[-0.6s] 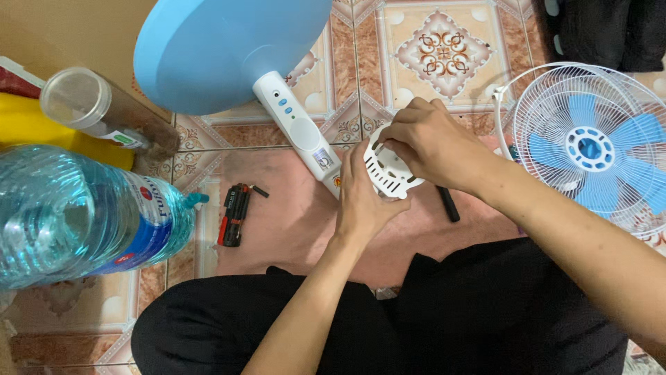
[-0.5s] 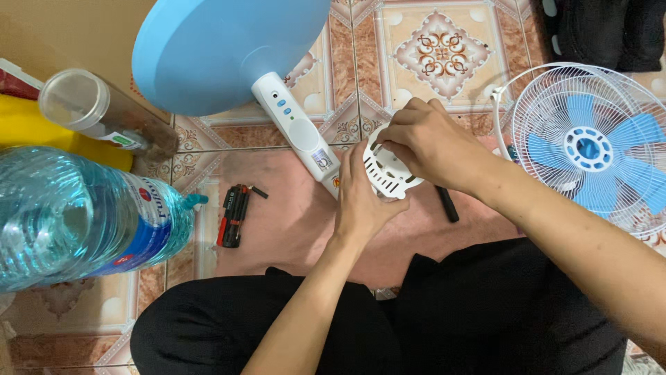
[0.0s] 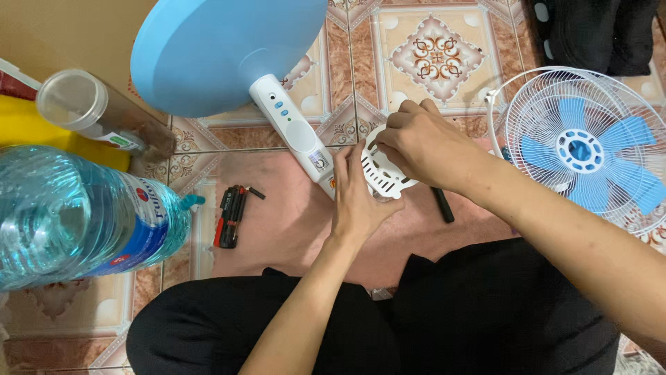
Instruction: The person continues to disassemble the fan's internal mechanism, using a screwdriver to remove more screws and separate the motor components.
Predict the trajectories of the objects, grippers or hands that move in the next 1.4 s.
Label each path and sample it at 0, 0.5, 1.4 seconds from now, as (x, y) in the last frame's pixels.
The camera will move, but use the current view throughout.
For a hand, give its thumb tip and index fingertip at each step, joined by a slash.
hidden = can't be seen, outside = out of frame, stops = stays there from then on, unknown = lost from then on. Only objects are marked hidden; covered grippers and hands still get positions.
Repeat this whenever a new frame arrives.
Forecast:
right hand: (385, 154)/(396, 160) (375, 153)/(384, 156) (388, 156)/(382, 160)

